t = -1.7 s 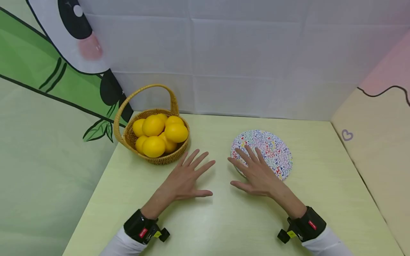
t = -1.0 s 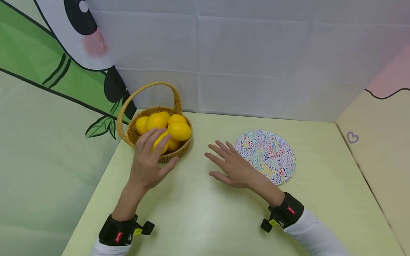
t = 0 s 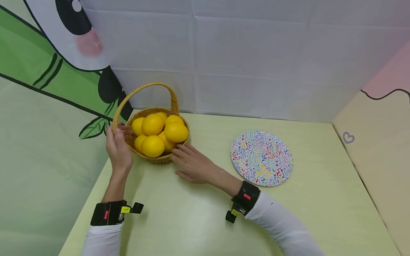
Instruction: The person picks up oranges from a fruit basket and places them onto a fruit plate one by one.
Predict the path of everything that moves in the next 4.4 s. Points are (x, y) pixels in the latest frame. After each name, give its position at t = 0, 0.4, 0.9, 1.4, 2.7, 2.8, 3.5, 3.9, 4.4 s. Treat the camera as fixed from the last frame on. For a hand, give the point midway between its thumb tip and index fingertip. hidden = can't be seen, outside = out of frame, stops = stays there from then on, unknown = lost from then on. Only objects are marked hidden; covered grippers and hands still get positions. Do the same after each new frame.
wicker basket with handle: (157, 136) (158, 137) (167, 139) (178, 142) (199, 147) (200, 148) stops
yellow orange: (176, 132) (179, 133) (188, 134) (199, 139) (219, 149) (221, 150) stops
yellow orange: (153, 146) (158, 148) (167, 150) (177, 154) (196, 163) (198, 163) stops
yellow orange: (152, 124) (154, 126) (163, 129) (174, 132) (194, 138) (196, 139) stops
left hand: (117, 126) (119, 133) (131, 139) (142, 142) (162, 149) (164, 149) stops
right hand: (168, 164) (171, 160) (178, 157) (188, 162) (205, 173) (206, 174) (210, 178) (219, 174) (217, 162)

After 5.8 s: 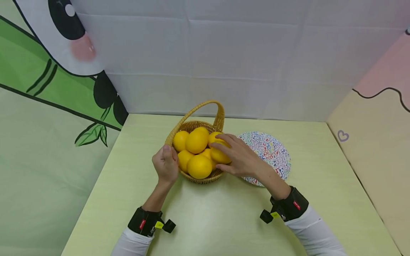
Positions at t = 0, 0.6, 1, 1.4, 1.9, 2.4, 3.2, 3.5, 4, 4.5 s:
yellow orange: (222, 152) (222, 152) (221, 152) (222, 152) (221, 149) (229, 143) (256, 138) (262, 136) (265, 131) (260, 129)
right hand: (208, 156) (209, 155) (209, 155) (209, 156) (209, 153) (218, 147) (244, 141) (250, 138) (253, 131) (248, 128)

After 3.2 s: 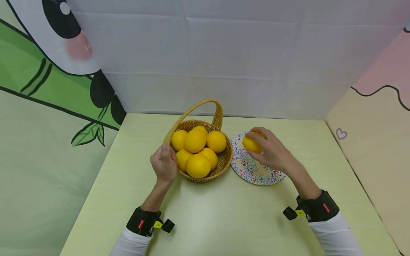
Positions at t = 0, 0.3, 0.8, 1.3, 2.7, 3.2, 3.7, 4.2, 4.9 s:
yellow orange: (254, 142) (260, 140) (265, 135) (260, 132) (252, 130) (250, 131) stops
right hand: (241, 145) (248, 142) (252, 134) (247, 131) (242, 127) (241, 127) (241, 129) (243, 131) (222, 142)

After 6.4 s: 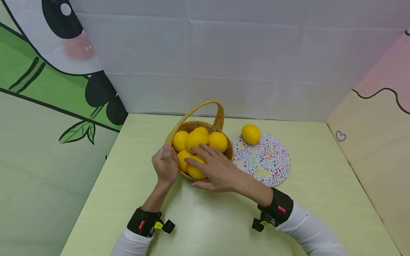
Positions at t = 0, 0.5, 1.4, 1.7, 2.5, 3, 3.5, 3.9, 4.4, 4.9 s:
yellow orange: (198, 167) (197, 167) (197, 167) (199, 167) (225, 156) (248, 151) (265, 149) (274, 145) (275, 138) (272, 136)
right hand: (184, 173) (187, 172) (187, 173) (189, 171) (214, 159) (237, 153) (255, 150) (262, 145) (265, 136) (262, 135)

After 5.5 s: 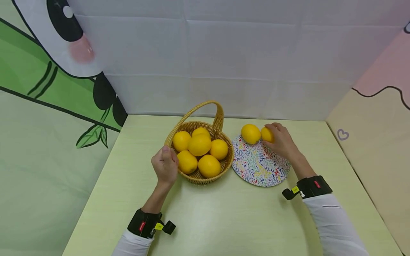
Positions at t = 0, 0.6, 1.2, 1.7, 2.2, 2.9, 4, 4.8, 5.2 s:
right hand: (258, 134) (256, 137) (256, 137) (256, 137) (254, 136) (254, 135) (223, 143) (196, 151) (188, 151)

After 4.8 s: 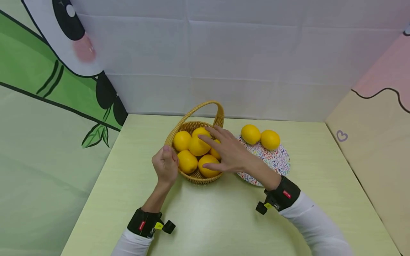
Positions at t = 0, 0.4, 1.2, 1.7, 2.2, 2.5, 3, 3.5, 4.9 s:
yellow orange: (199, 145) (199, 145) (199, 145) (199, 146) (199, 146) (199, 146) (202, 145) (203, 144) (253, 136)
left hand: (166, 153) (166, 153) (167, 153) (167, 153) (167, 154) (167, 153) (167, 154) (167, 154) (175, 149)
right hand: (196, 151) (188, 151) (187, 149) (190, 148) (190, 147) (190, 148) (191, 147) (193, 146) (245, 139)

